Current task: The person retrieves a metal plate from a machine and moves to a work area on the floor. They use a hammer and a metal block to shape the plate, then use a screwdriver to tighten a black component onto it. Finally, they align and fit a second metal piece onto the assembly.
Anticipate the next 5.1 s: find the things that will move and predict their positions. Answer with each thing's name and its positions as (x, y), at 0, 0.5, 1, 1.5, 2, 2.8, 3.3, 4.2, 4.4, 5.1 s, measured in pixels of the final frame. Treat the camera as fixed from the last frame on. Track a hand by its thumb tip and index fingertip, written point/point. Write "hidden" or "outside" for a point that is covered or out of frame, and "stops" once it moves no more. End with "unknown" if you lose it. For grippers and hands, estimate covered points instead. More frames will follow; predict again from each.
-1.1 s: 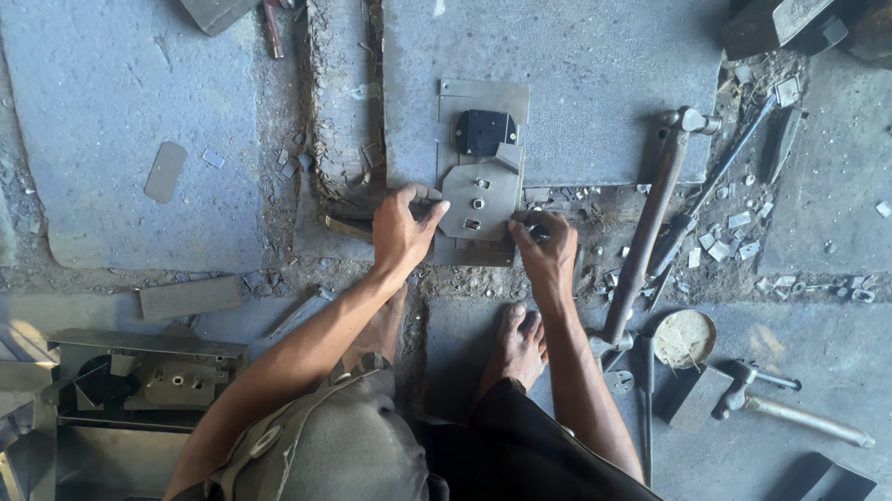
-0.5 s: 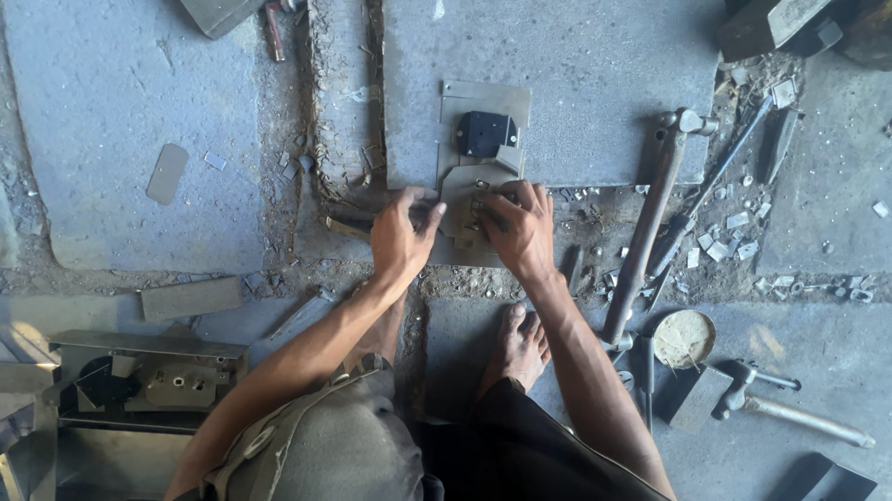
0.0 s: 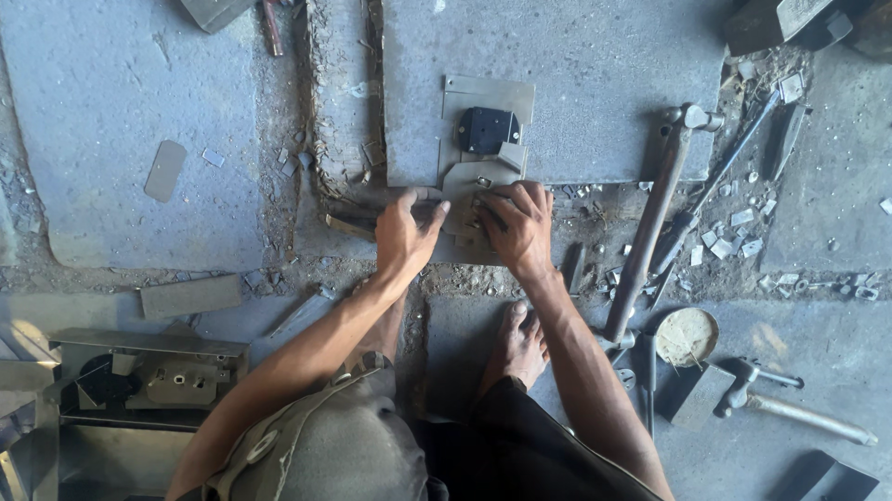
rectangular metal plate with black lock component: (485, 171) (482, 171) (481, 179) (520, 305) (570, 323) (506, 254) stops
left hand: (445, 206)/(428, 196) (444, 208)/(433, 198) (449, 207)/(431, 196) (459, 225)/(455, 222) (486, 327)/(456, 312) (476, 275)/(461, 274) (471, 297)/(485, 263) (473, 320)/(484, 267) stops
right hand: (479, 211)/(483, 196) (483, 212)/(489, 196) (506, 209)/(510, 201) (569, 245)/(583, 245) (639, 322)/(651, 364) (532, 287)/(537, 272) (525, 288)/(522, 268) (500, 297)/(506, 276) stops

